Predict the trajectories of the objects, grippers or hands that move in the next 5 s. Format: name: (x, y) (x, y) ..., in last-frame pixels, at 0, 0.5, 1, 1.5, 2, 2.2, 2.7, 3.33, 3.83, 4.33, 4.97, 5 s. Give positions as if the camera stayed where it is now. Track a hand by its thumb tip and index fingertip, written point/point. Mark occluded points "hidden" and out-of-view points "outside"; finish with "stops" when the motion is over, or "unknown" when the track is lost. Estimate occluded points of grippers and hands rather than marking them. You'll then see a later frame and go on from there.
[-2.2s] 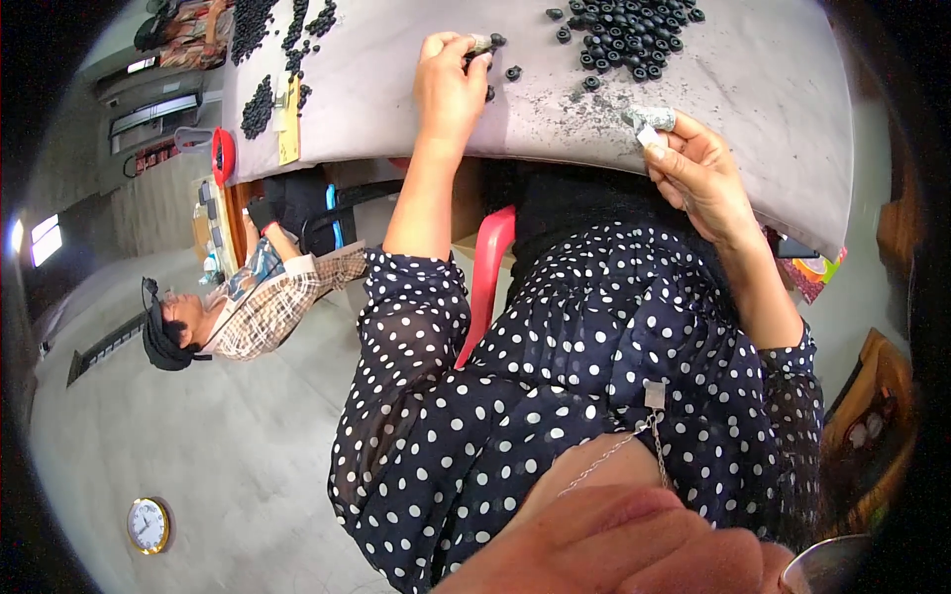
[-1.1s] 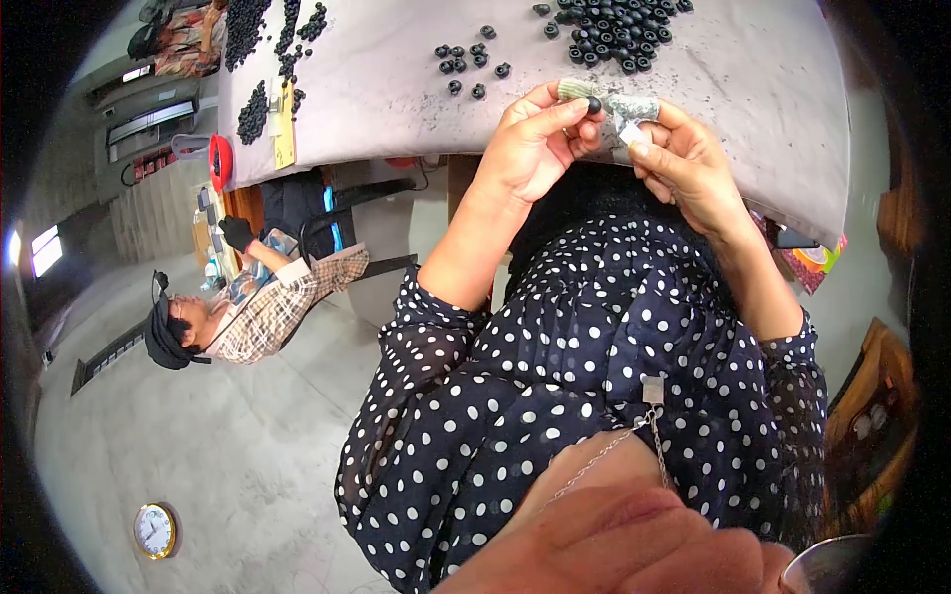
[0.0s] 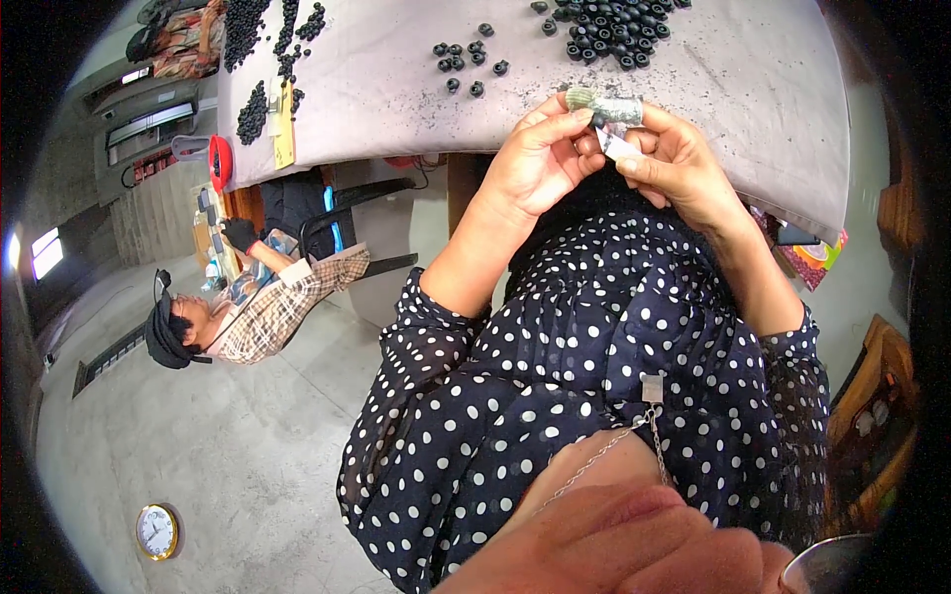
small white-handled knife: (618, 147) (619, 144) (623, 140) (614, 144) (615, 145) (618, 140) (639, 128) (637, 124) (620, 134) stops
small black rubber cap: (593, 123) (596, 125) (600, 129) (592, 125) (592, 128) (596, 134) (439, 49) hidden hidden hidden hidden hidden
small black rubber cap: (548, 27) (548, 27) (548, 27) (548, 27) (548, 27) (548, 27) (548, 27) (548, 38) (586, 104) (585, 111) (588, 119) (588, 121)
left hand: (579, 112)/(587, 99) (582, 115)/(589, 101) (585, 119)/(591, 109) (579, 119)/(583, 108) (581, 120)/(585, 107) (585, 124)/(589, 112) (456, 47)/(446, 34) (558, 48)/(549, 34) (568, 96)/(573, 97) (571, 99)/(573, 96) (576, 108)/(577, 104) (577, 108)/(577, 105)
right hand: (620, 154)/(601, 122) (625, 152)/(603, 124) (623, 144)/(605, 126) (617, 157)/(596, 118) (619, 156)/(596, 120) (618, 149)/(600, 122) (637, 134)/(621, 118) (633, 133)/(617, 113) (618, 141)/(606, 107) (613, 148)/(599, 109) (617, 141)/(599, 115) (618, 140)/(600, 115)

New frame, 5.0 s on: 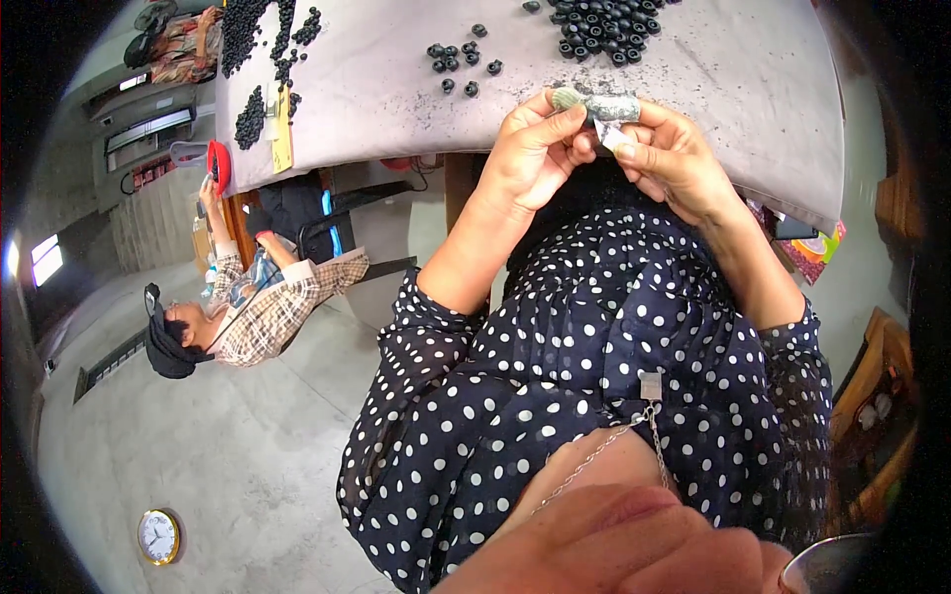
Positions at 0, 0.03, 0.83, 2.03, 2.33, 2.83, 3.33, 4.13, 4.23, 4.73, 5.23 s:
small white-handled knife: (614, 140) (615, 137) (637, 169) (625, 131) (623, 115) (608, 136) (606, 140) (620, 129) (617, 135) stops
small black rubber cap: (588, 120) (588, 122) (621, 163) hidden hidden hidden hidden hidden hidden hidden hidden
small black rubber cap: (530, 6) (530, 6) (530, 6) (535, 9) (585, 100) (571, 111) (582, 122) (596, 123) (586, 120) (585, 127) (584, 128)
left hand: (575, 108)/(576, 104) (577, 109)/(576, 105) (602, 135)/(603, 127) (537, 23)/(533, 9) (577, 100)/(580, 86) (544, 95)/(572, 118) (562, 103)/(591, 127) (579, 106)/(603, 126) (572, 97)/(597, 120) (569, 103)/(597, 127) (570, 106)/(591, 125)
right hand: (618, 141)/(599, 115) (618, 140)/(599, 115) (640, 174)/(620, 137) (621, 136)/(603, 116) (622, 121)/(608, 102) (609, 145)/(590, 96) (610, 147)/(585, 111) (622, 136)/(596, 112) (620, 142)/(594, 112) (616, 148)/(588, 112) (614, 147)/(588, 115)

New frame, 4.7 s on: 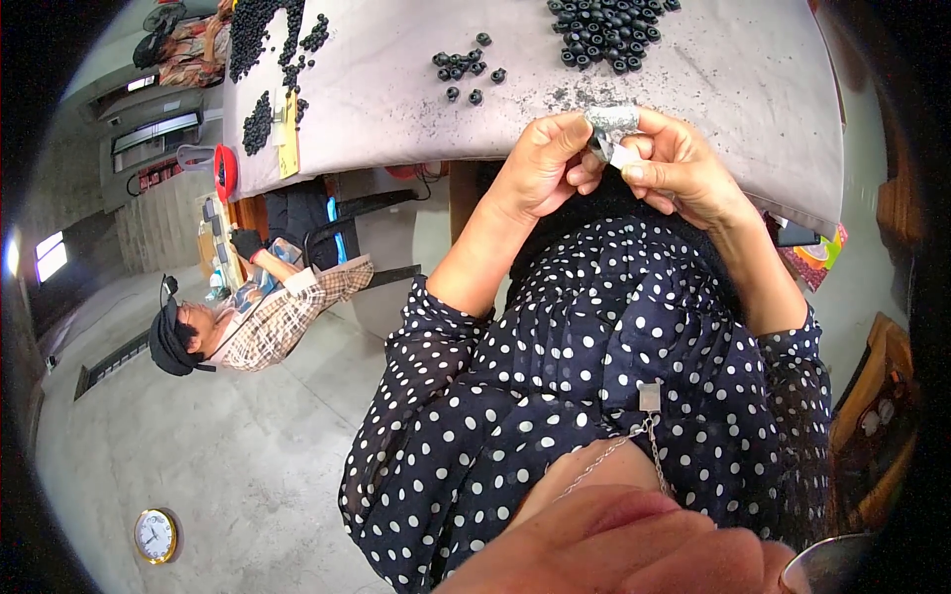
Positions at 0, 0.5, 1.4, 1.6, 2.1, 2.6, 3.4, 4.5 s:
small black rubber cap: (594, 141) (592, 143) (589, 146) (559, 122) hidden hidden hidden hidden
small black rubber cap: hidden hidden hidden (565, 59) (565, 59) (565, 59) (564, 72) (569, 132)
left hand: (579, 118)/(606, 142) (580, 120)/(600, 140) (577, 130)/(594, 146) (565, 124)/(562, 120) (549, 62)/(546, 50) (579, 70)/(574, 52) (583, 73)/(576, 58) (587, 123)/(599, 119)
right hand: (625, 163)/(598, 127) (623, 162)/(597, 129) (618, 159)/(592, 132) (614, 166)/(591, 138) (620, 156)/(603, 137) (620, 164)/(602, 140) (610, 155)/(604, 150) (632, 165)/(627, 125)

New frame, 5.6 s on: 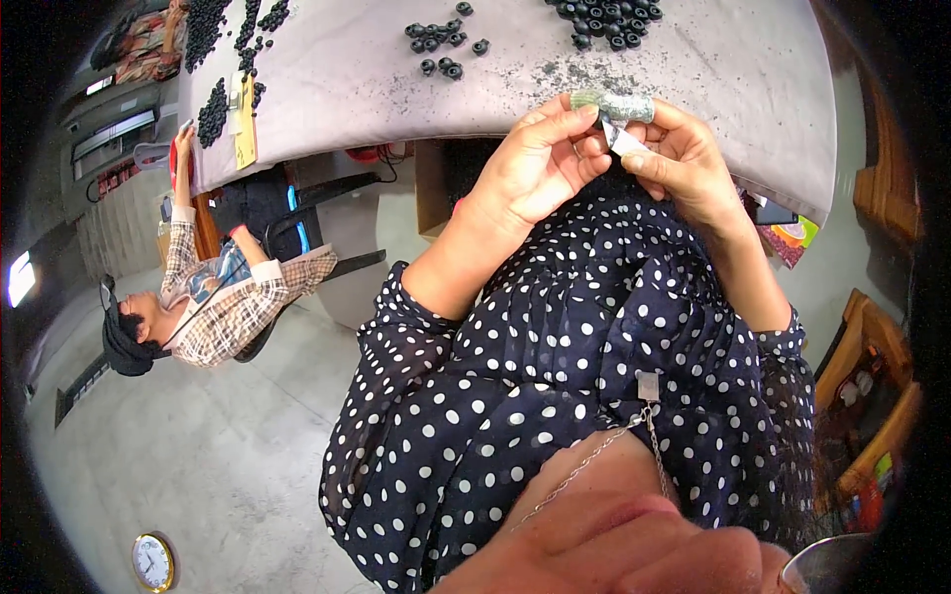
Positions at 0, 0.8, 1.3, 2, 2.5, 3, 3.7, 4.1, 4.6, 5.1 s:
small white-handled knife: (626, 144) (637, 152) (615, 129) (620, 120) (629, 106) (627, 103) (618, 101) (610, 113) stops
small black rubber cap: (599, 122) (617, 136) (586, 105) (530, 79) (439, 34) (383, 16) stops
small black rubber cap: hidden hidden hidden hidden hidden outside (571, 72) (584, 92) stops
left hand: (583, 109)/(593, 102) (599, 122)/(611, 115) (569, 95)/(586, 87) (531, 80)/(530, 62) (436, 3)/outside (546, 5)/outside (555, 69)/(568, 61) (568, 79)/(579, 74) (568, 86)/(585, 77) (572, 88)/(584, 78)
right hand: (626, 153)/(608, 112) (642, 158)/(635, 152) (619, 137)/(597, 111) (616, 125)/(601, 105) (626, 110)/(610, 91) (626, 109)/(610, 91) (621, 106)/(605, 91) (616, 118)/(596, 93) (612, 120)/(595, 106) (614, 121)/(592, 102)

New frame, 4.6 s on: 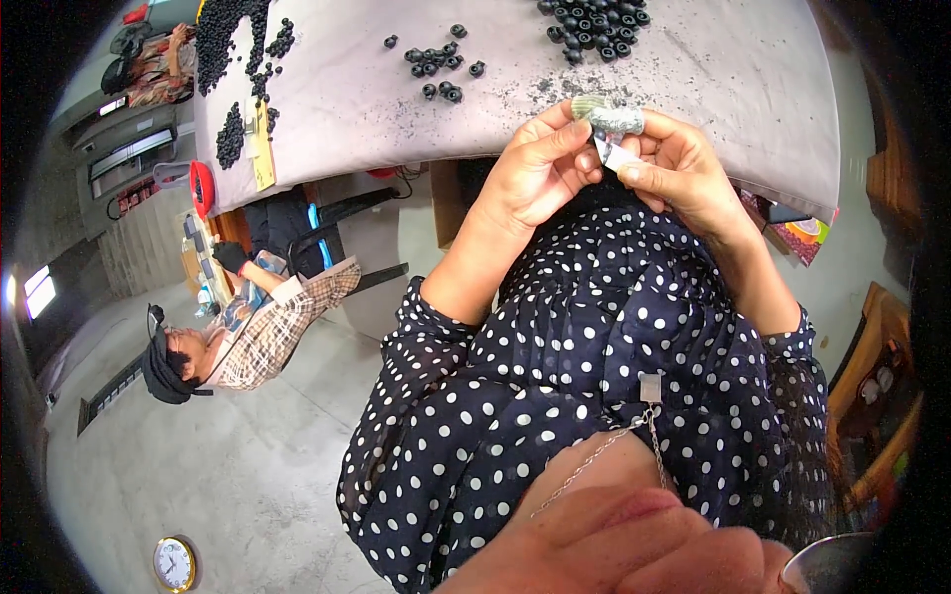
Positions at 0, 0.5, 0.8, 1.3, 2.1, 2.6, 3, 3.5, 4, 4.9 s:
small white-handled knife: (617, 156) (617, 154) (618, 152) (615, 159) (618, 141) (620, 146) (621, 144) (617, 143) (620, 162) (637, 190)
small black rubber cap: (593, 132) (594, 134) (597, 135) (591, 135) (393, 80) hidden hidden hidden hidden hidden
small black rubber cap: hidden hidden hidden hidden hidden outside outside (595, 131) (595, 137) (613, 169)
left hand: (580, 124)/(596, 112) (585, 126)/(595, 113) (586, 126)/(596, 113) (578, 124)/(589, 114) (402, 81)/(393, 70) outside (517, 6)/outside (588, 133)/(590, 116) (575, 130)/(580, 128) (601, 172)/(606, 143)
right hand: (623, 161)/(607, 143) (625, 161)/(604, 138) (625, 157)/(607, 140) (621, 166)/(601, 140) (619, 151)/(602, 129) (622, 155)/(603, 130) (621, 151)/(603, 128) (615, 148)/(603, 128) (625, 171)/(607, 134) (640, 203)/(621, 164)

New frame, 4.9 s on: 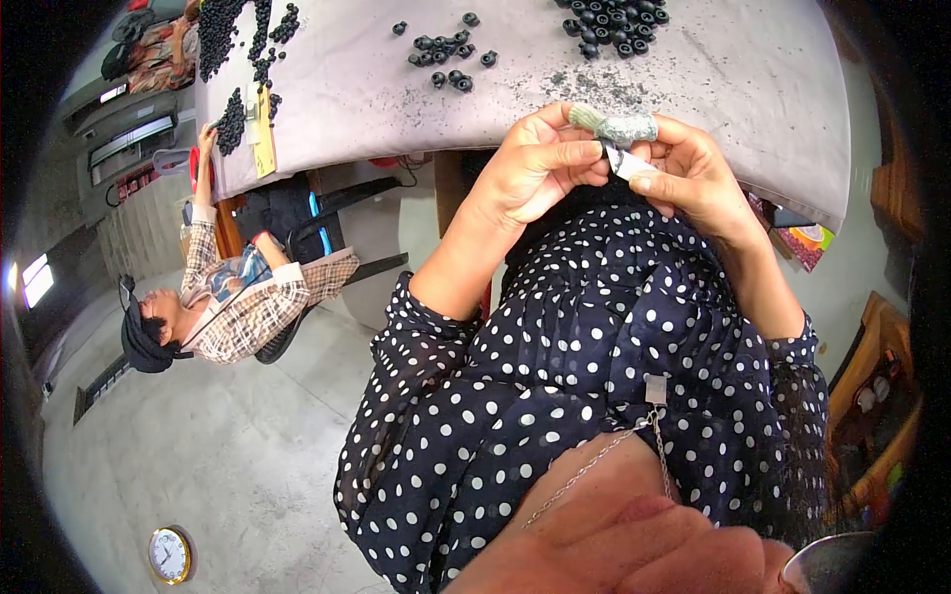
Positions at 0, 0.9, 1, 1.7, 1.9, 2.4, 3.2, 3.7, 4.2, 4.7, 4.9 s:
small white-handled knife: (629, 165) (605, 153) (604, 153) (607, 146) (603, 141) (605, 131) (606, 125) (596, 128) (615, 109) (600, 119) (602, 117)
small black rubber cap: (605, 146) (584, 131) (583, 132) (583, 131) (579, 133) (390, 53) hidden hidden hidden hidden hidden
small black rubber cap: hidden hidden hidden hidden hidden hidden hidden outside (554, 20) (575, 88) (581, 91)
left hand: (591, 148)/(598, 120) (570, 129)/(581, 109) (569, 129)/(580, 108) (568, 129)/(583, 106) (567, 133)/(573, 113) (394, 53)/(384, 45) outside outside (542, 20)/(553, 13) (556, 79)/(562, 76) (566, 84)/(572, 80)
right hand: (632, 177)/(612, 140) (612, 157)/(592, 128) (612, 161)/(591, 131) (613, 157)/(592, 130) (605, 147)/(588, 125) (603, 140)/(590, 122) (606, 137)/(590, 114) (598, 137)/(583, 119) (614, 117)/(597, 95) (600, 128)/(592, 95) (598, 127)/(590, 94)

